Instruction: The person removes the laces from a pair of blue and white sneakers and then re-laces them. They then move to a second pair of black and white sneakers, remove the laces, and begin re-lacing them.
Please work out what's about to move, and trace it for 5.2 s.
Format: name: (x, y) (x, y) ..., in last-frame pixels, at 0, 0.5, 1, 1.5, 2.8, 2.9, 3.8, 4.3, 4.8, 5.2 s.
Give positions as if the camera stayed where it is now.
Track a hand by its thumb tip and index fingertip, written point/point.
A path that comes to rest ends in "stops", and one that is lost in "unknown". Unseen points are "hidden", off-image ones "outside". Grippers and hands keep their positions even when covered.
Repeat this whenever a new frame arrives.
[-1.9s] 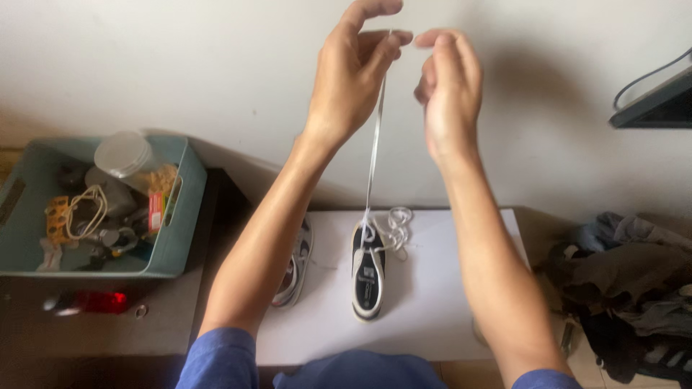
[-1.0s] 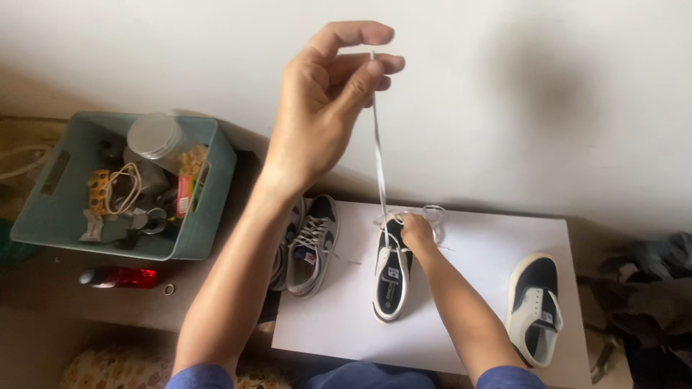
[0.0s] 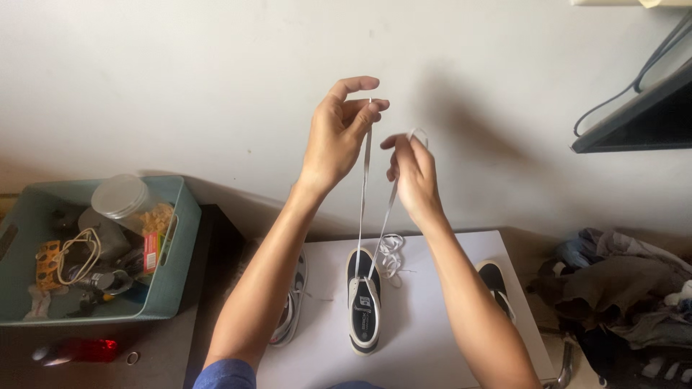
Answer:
white shoelace: (362, 211) (361, 207) (364, 194) (366, 197) (367, 190) (368, 189) (367, 194) (366, 199) (345, 252) (360, 251)
black and white sneaker: (363, 300) (363, 300) (363, 300) (363, 300) (363, 300) (363, 300) (363, 300) (363, 300) (363, 300) (363, 262)
left hand: (375, 105)/(373, 85) (373, 100)/(372, 81) (375, 77)/(371, 55) (376, 79)/(370, 55) (386, 82)/(381, 63) (386, 84)/(381, 63) (388, 88)/(382, 64) (367, 130)/(367, 122) (311, 201)/(313, 194) (361, 264)/(353, 256)
right hand: (402, 136)/(382, 149) (400, 104)/(380, 122) (404, 96)/(379, 111) (414, 89)/(388, 93) (411, 93)/(387, 92) (404, 96)/(386, 92) (402, 94)/(389, 91) (402, 148)/(391, 144) (414, 224)/(415, 219) (368, 256)/(367, 254)

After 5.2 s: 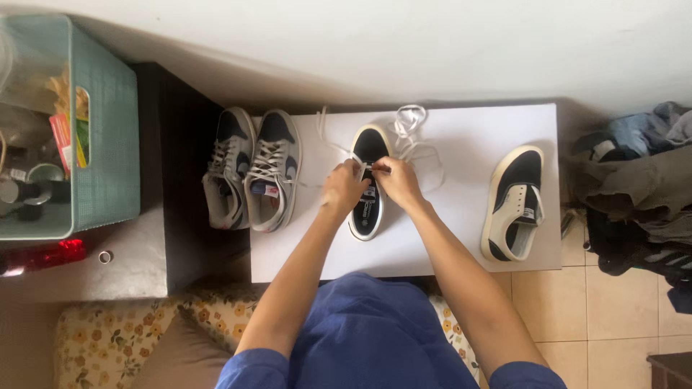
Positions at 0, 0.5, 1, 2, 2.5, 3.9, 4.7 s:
white shoelace: (365, 164) (367, 169) (368, 170) (353, 200) (357, 164) (353, 185) (351, 156)
left hand: (365, 182)/(356, 169) (360, 179)/(359, 174) (362, 178)/(360, 174) (272, 308)/(262, 309) (352, 186)/(359, 168) (327, 212)/(324, 214) (318, 63)/(336, 69)
right hand: (375, 173)/(374, 169) (373, 173)/(373, 171) (371, 176)/(373, 173) (375, 183)/(388, 183) (377, 188)/(388, 181) stops

